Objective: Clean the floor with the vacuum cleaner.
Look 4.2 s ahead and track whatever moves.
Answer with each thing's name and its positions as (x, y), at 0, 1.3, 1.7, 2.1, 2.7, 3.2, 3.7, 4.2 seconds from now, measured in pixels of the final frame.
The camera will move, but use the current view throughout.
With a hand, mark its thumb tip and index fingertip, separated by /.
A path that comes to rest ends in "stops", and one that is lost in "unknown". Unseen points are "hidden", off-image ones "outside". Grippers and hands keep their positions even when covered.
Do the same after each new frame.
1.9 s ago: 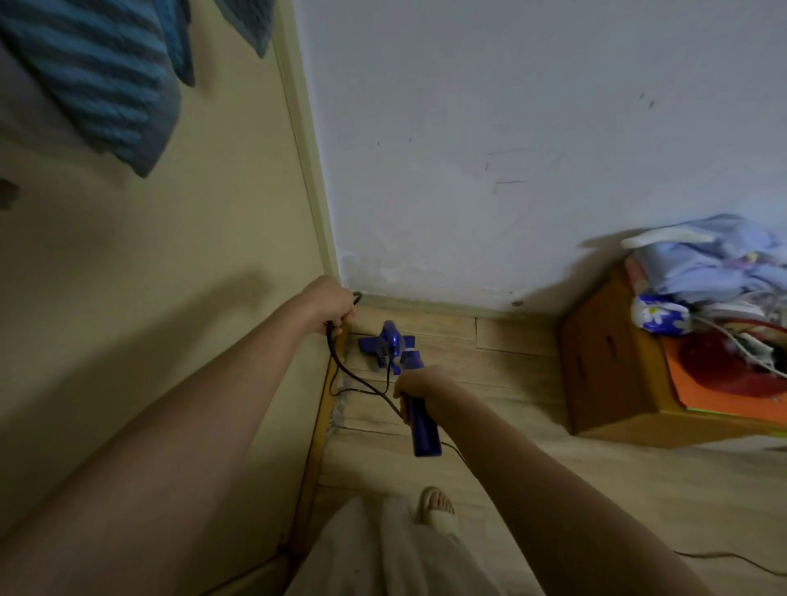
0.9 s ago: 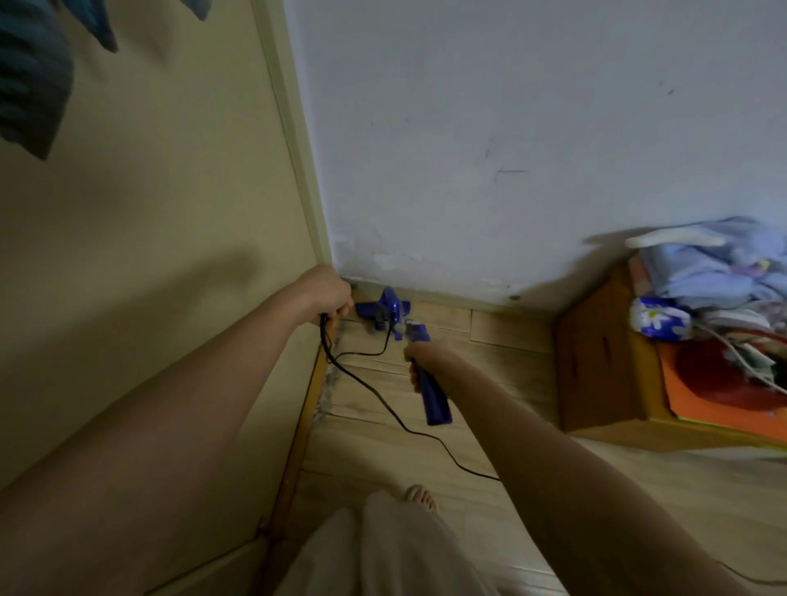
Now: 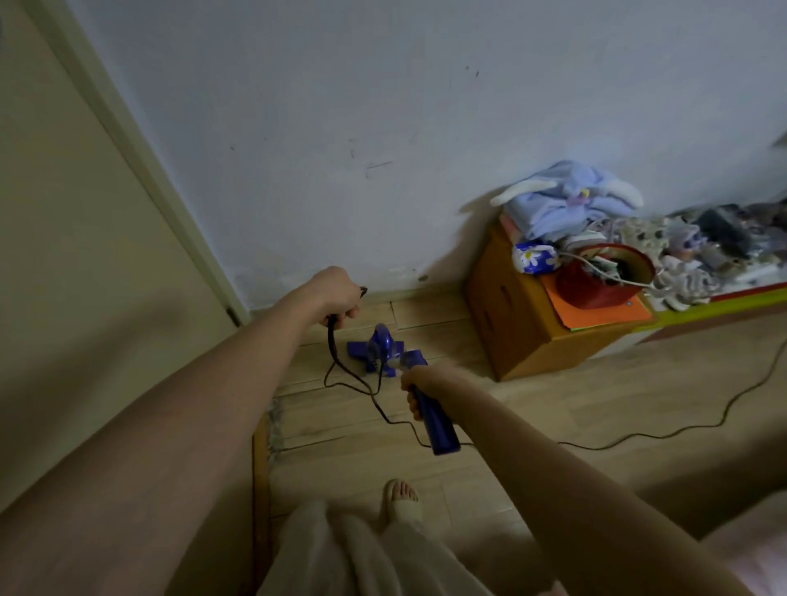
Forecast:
blue stick vacuum cleaner: (393, 355) (391, 324) (384, 350) (378, 308) (376, 295) (394, 364) (418, 378) (430, 303)
black power cord: (334, 353) (329, 325) (322, 344) (314, 332) (299, 327) (331, 342) (374, 360) (370, 321)
left hand: (351, 299)/(358, 312) (340, 282)/(345, 289) (338, 296)/(344, 307) (325, 289)/(329, 293) (310, 287)/(319, 292) (354, 295)/(360, 308) (407, 317)/(412, 331) (392, 283)/(398, 293)
right hand: (400, 388)/(405, 386) (399, 355)/(402, 351) (408, 380)/(411, 376) (393, 346)/(399, 342) (408, 327)/(411, 323) (443, 383)/(449, 382) (418, 413)/(427, 413) (435, 343)/(444, 338)

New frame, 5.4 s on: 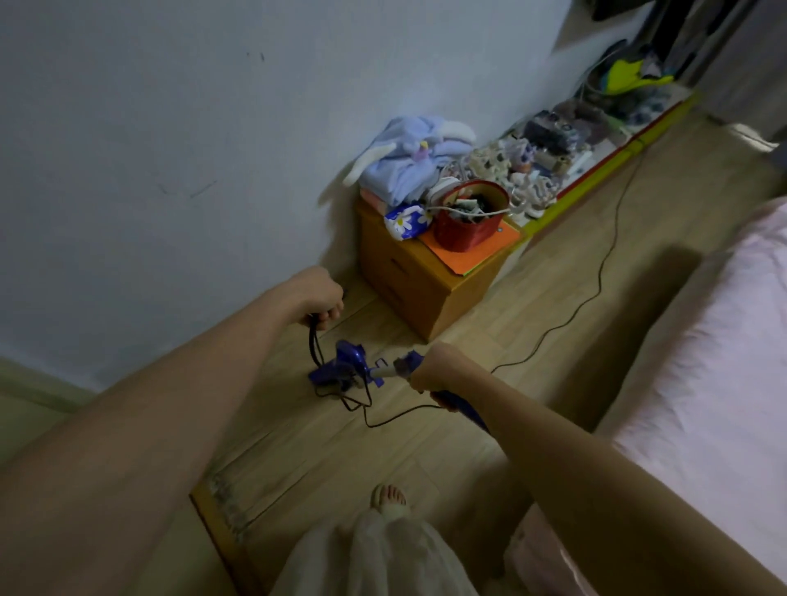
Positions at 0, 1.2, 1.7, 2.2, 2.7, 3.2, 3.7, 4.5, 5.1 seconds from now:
blue stick vacuum cleaner: (371, 370) (367, 293) (389, 248) (394, 282) (387, 382) (383, 435) (389, 330) (414, 245) (423, 240)
black power cord: (315, 351) (299, 322) (328, 289) (341, 304) (327, 375) (326, 403) (324, 341) (373, 272) (384, 279)
left hand: (334, 296)/(343, 310) (316, 271)/(324, 280) (339, 247)/(347, 253) (355, 260)/(363, 269) (355, 324)/(361, 337) (357, 345)/(365, 360) (341, 282)/(350, 294) (381, 229)/(391, 236) (391, 239)/(400, 246)
right hand: (413, 377)/(427, 381) (395, 312)/(403, 313) (444, 235)/(447, 234) (422, 308)/(431, 308) (421, 410)/(429, 410) (405, 482)/(414, 478) (410, 373)/(416, 370) (443, 249)/(449, 250) (461, 243)/(467, 238)

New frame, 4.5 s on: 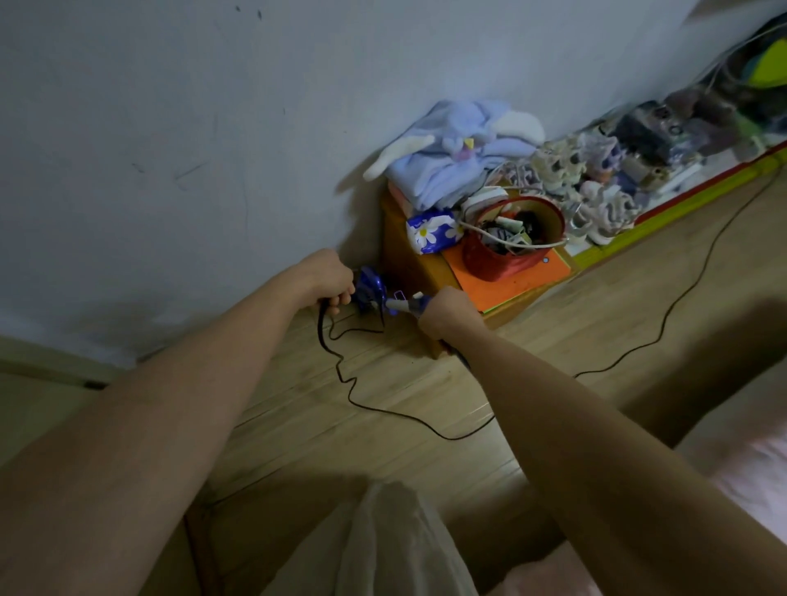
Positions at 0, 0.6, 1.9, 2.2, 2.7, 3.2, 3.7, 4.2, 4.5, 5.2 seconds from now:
blue stick vacuum cleaner: (389, 301) (407, 289) (308, 581) (322, 524) (305, 573) outside (344, 579) outside outside (369, 540)
black power cord: (322, 339) (338, 346) (231, 543) (216, 538) (216, 550) outside (204, 595) (225, 590) outside (254, 519)
left hand: (344, 281)/(354, 294) (358, 292)/(367, 304) (284, 484)/(291, 501) (268, 477)/(277, 494) (262, 490)/(273, 500) (320, 585)/outside (263, 537)/(270, 560) (281, 533)/(288, 550) (299, 553)/(302, 581) (308, 462)/(316, 477)
right hand: (424, 313)/(432, 315) (453, 303)/(464, 295) outside outside/(336, 584) outside outside outside outside outside (318, 551)/(344, 542)

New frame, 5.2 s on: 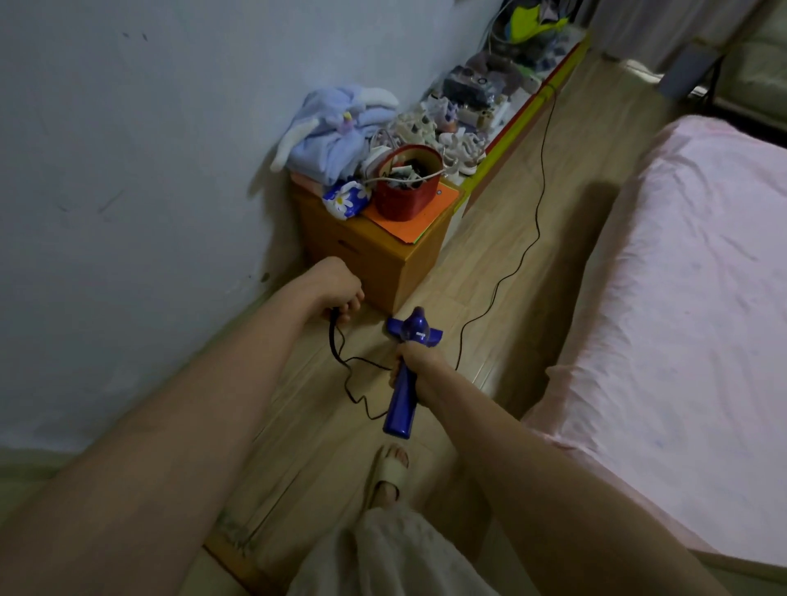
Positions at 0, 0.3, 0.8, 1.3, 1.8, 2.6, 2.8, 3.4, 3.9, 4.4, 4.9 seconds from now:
blue stick vacuum cleaner: (413, 338) (410, 290) (421, 272) (379, 274) (428, 230) (420, 248) (400, 268) (398, 290) (449, 226) (486, 202) (492, 188)
black power cord: (334, 347) (358, 273) (375, 239) (340, 249) (359, 227) (354, 215) (342, 223) (348, 233) (404, 204) (420, 195) (427, 191)
left hand: (356, 287)/(364, 298) (381, 224)/(387, 235) (401, 197)/(406, 209) (377, 214)/(381, 229) (392, 200)/(395, 211) (386, 191)/(387, 198) (380, 197)/(376, 205) (390, 208)/(384, 215) (437, 178)/(439, 190) (449, 170)/(449, 181) (453, 168)/(456, 179)
right hand: (385, 357)/(397, 357) (387, 301)/(403, 303) (410, 285)/(423, 294) (368, 295)/(373, 300) (413, 255)/(418, 260) (410, 280)/(426, 284) (400, 309)/(412, 311) (393, 342)/(411, 345) (425, 245)/(434, 247) (471, 229)/(480, 232) (472, 214)/(476, 226)

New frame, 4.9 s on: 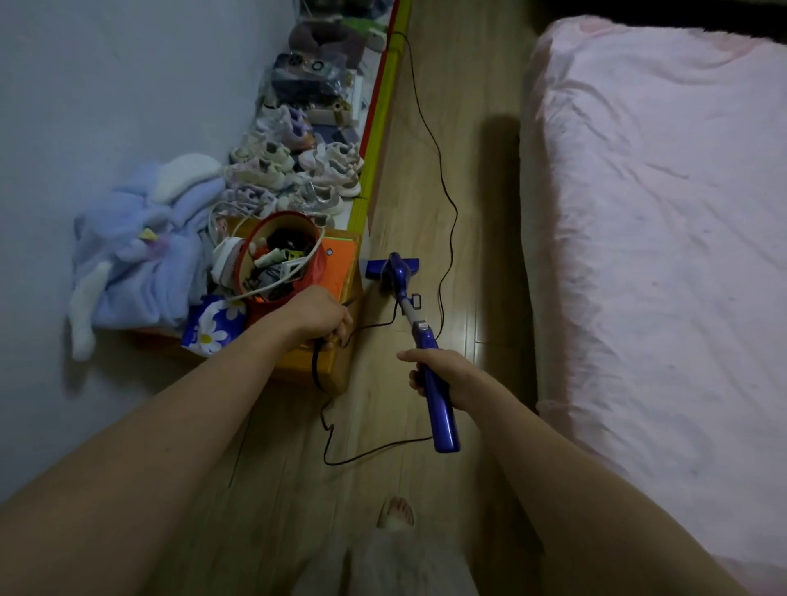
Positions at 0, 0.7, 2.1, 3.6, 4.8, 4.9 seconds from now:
blue stick vacuum cleaner: (407, 302) (411, 339) outside outside outside outside
black power cord: (316, 374) (403, 429) outside outside (435, 593) (444, 594)
left hand: (339, 314)/(351, 325) (460, 374)/(442, 381) outside outside (519, 592)/outside (536, 589)/outside
right hand: (398, 364)/(410, 366) (427, 418)/(431, 408) outside outside outside outside

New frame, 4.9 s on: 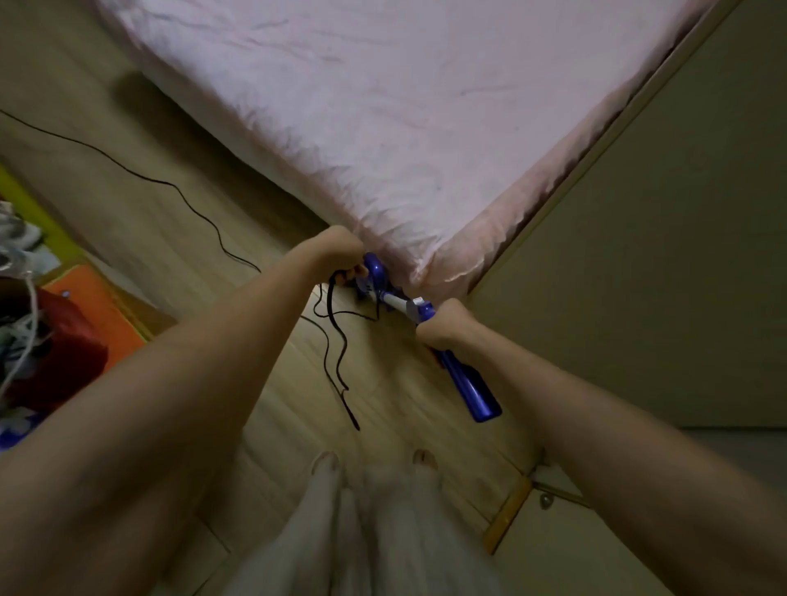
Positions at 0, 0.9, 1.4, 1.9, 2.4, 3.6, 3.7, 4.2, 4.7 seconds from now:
blue stick vacuum cleaner: (392, 297) (362, 213) (350, 231) (306, 185) (236, 115) (138, 22) (115, 11) outside outside
black power cord: (332, 315) (335, 297) (303, 306) (272, 259) (179, 182) (58, 64) (32, 45) outside outside
left hand: (361, 253)/(365, 271) (322, 235)/(329, 241) (286, 235)/(299, 241) (252, 189)/(265, 194) (169, 126)/(176, 127) (38, 2)/(49, 20) outside outside outside
right hand: (426, 339)/(435, 325) (403, 238)/(404, 223) (394, 236)/(389, 235) (349, 191)/(345, 191) (274, 129)/(273, 130) (168, 36)/(176, 34) (150, 29)/(157, 29) (101, 12)/(108, 13) outside

